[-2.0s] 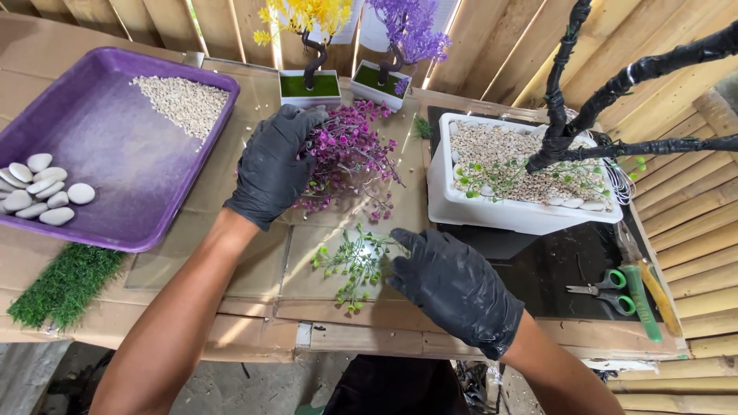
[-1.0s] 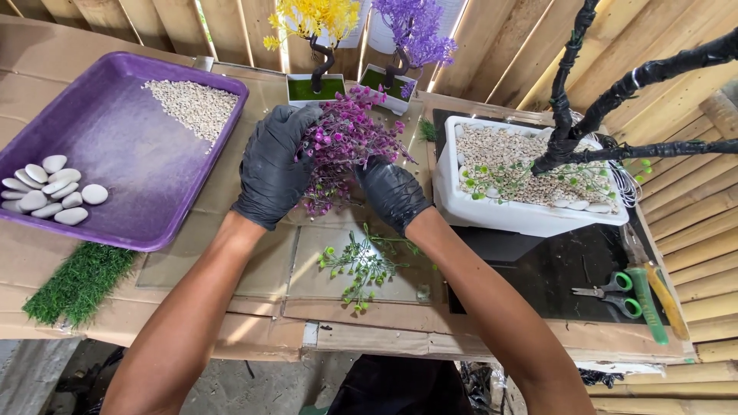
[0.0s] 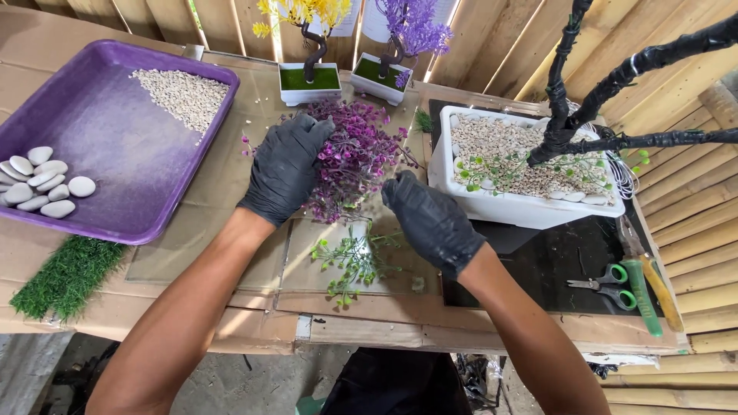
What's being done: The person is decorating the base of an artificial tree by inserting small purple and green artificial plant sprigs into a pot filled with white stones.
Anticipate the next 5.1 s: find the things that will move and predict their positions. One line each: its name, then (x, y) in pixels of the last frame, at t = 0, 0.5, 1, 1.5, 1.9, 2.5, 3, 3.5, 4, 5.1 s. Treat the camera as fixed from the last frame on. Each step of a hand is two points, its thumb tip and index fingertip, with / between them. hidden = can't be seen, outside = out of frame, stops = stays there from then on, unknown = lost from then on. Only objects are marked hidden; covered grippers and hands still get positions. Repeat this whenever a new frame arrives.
bunch of purple artificial sprigs: (352, 156) (345, 150) (344, 146) (342, 140) (343, 136) (342, 147) stops
green artificial sprig with long stem: hidden hidden hidden hidden (378, 208) (398, 175) (394, 159) (400, 191) (477, 254) (515, 271)
small purple artificial sprig: hidden (398, 223) (398, 253) (398, 253) (398, 253) (398, 253) (398, 253) (398, 253) (398, 253) (404, 225)
left hand: (318, 154)/(329, 120) (310, 155)/(326, 130) (309, 154)/(322, 124) (340, 188)/(324, 130) (326, 176)/(324, 129) (309, 173)/(308, 102) (371, 195)/(364, 196) (306, 203)/(307, 199) (311, 146)/(306, 119) (394, 260)/(388, 237)
right hand: (395, 220)/(398, 204) (439, 263)/(442, 245) (403, 238)/(409, 231) (369, 191)/(375, 177) (406, 212)/(410, 193) (415, 208)/(422, 181) (404, 186)/(405, 173) (420, 208)/(428, 196) (502, 266)/(509, 253) (428, 230)/(431, 216)

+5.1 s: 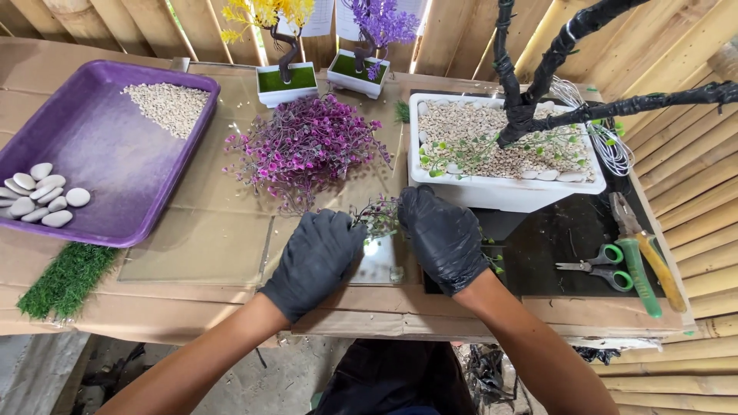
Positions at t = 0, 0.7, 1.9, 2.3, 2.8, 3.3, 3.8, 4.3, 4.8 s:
green artificial sprig with long stem: (494, 256) hidden (426, 225) (410, 217) (423, 219) (432, 218) (492, 238) stops
green artificial sprig: (317, 281) (317, 281) (317, 281) (317, 281) (368, 256) (366, 251) (365, 196) (375, 211) (385, 220)
small green artificial sprig: hidden hidden hidden hidden hidden (370, 283) (366, 265) (402, 253) (429, 250)
small purple artificial sprig: (378, 216) (397, 209) (305, 105) hidden hidden hidden hidden hidden hidden
left hand: (367, 251)/(361, 229) (384, 207)/(389, 179) (300, 123)/(294, 131) (298, 143)/(275, 111) (360, 273)/(355, 252) (350, 242)/(351, 236) (343, 212)/(345, 213) (346, 224)/(342, 225) (372, 249)/(364, 215)
right hand: (406, 220)/(408, 206) (421, 212)/(424, 207) (443, 235)/(452, 228) (408, 252)/(408, 240) (430, 225)/(432, 219) (444, 217)/(450, 204) (390, 267)/(389, 248) (422, 226)/(421, 219) (448, 228)/(444, 220)

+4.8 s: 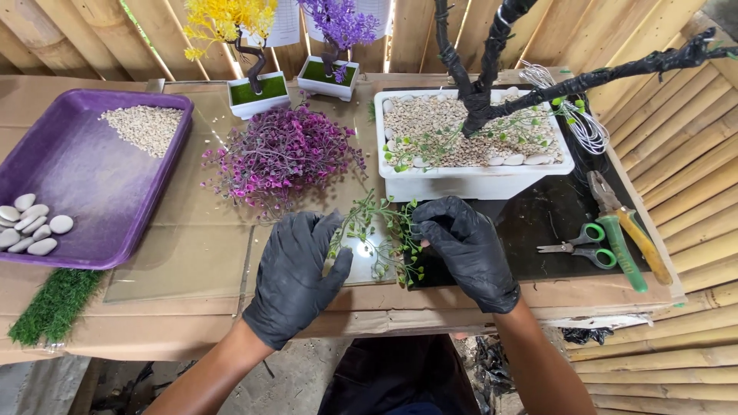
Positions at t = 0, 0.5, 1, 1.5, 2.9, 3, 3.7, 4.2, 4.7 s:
small green artificial sprig: (401, 244) (423, 254) (452, 304) (431, 311) (529, 159) (510, 147) (501, 142) (484, 137) (474, 137)
left hand: (349, 249)/(338, 216) (403, 246)/(390, 235) (427, 284)/(428, 262) (431, 312)/(429, 290) (434, 258)/(437, 239) (428, 261)/(430, 245) (418, 264)/(417, 247) stops
right hand: (418, 221)/(414, 213) (447, 248)/(444, 238) (462, 263)/(454, 254) (443, 307)/(449, 307) (507, 150)/(514, 139) (516, 144)/(503, 126) (508, 136)/(498, 121) (496, 143)/(491, 115) (490, 143)/(490, 122)

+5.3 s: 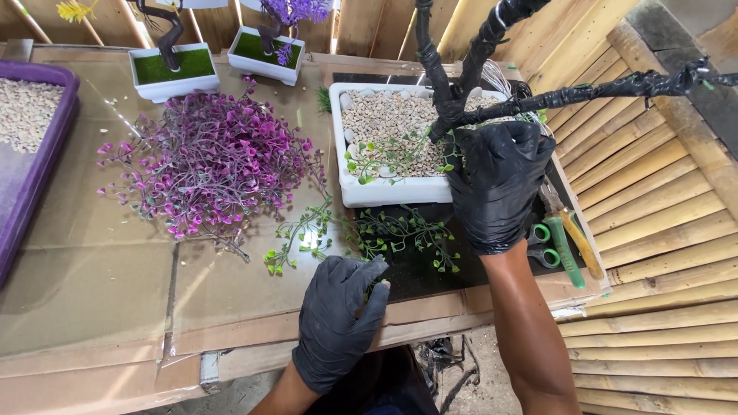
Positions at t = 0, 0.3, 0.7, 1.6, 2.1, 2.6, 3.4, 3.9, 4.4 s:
small green artificial sprig: (450, 154) (451, 150) (454, 147) (453, 156) (496, 162) (496, 162) (496, 162) (437, 176) (435, 176)
right hand: (464, 150)/(465, 133) (459, 153)/(464, 131) (458, 153)/(467, 134) (454, 160)/(465, 142) (496, 169)/(508, 142) (478, 188)/(458, 156) (511, 185)/(482, 137) (472, 184)/(450, 146) (462, 187)/(448, 148)

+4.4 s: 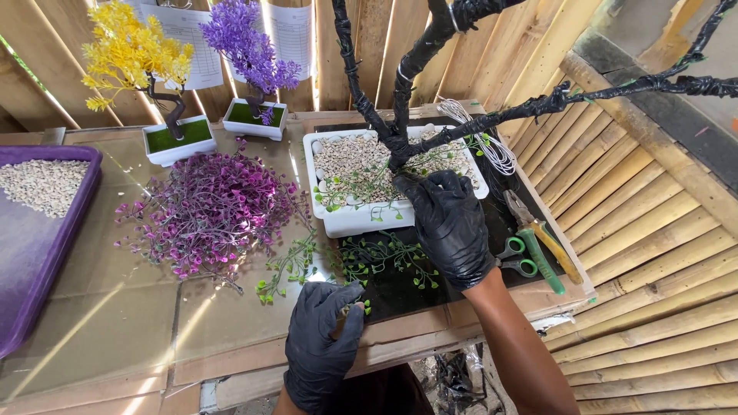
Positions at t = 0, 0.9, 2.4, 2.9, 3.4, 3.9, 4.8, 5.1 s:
green artificial sprig with long stem: (404, 258) (396, 254) (395, 278) (397, 266) (401, 304) (438, 266) (368, 286) (316, 271)
small green artificial sprig: (386, 198) (402, 183) stops
left hand: (357, 304)/(358, 289) (354, 304)/(354, 289) (373, 278)/(377, 242) (365, 284)/(360, 269) (377, 304)/(376, 281) (364, 300)/(364, 289) (374, 320)/(363, 288) (364, 290)/(356, 289)
right hand: (421, 207)/(398, 175) (415, 281)/(418, 266) (428, 282)/(419, 282) (446, 293)/(435, 249) (394, 311)/(388, 293) (421, 280)/(428, 269) (381, 298)/(379, 290) (384, 303)/(384, 275)

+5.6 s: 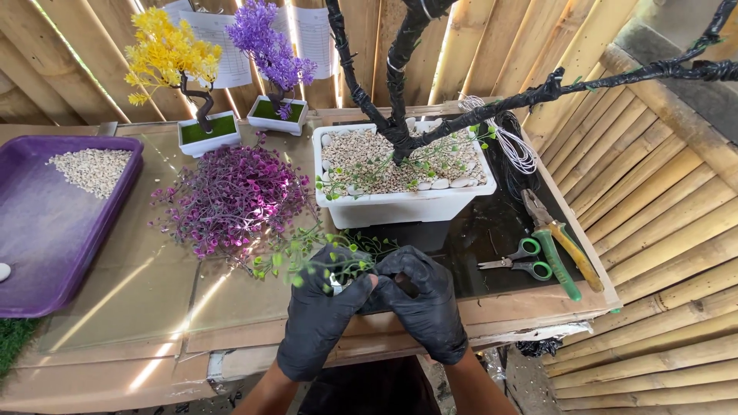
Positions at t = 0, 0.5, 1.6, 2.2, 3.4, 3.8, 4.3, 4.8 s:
green artificial sprig with long stem: (311, 261) (323, 279) (331, 102) (334, 102) (334, 109) stops
left hand: (371, 278)/(357, 260) (357, 297)/(363, 244) (375, 126)/(357, 117) (369, 134)/(366, 125) (370, 150)/(361, 132) (376, 151)/(365, 131) (372, 148)/(368, 130) (379, 138)/(371, 134)
right hand: (375, 274)/(379, 274) (381, 275)/(383, 279) (400, 218)/(407, 204) (398, 217)/(405, 201) (406, 214)/(411, 201) (429, 149)/(435, 136) (409, 148)/(423, 134) (409, 146)/(424, 134)

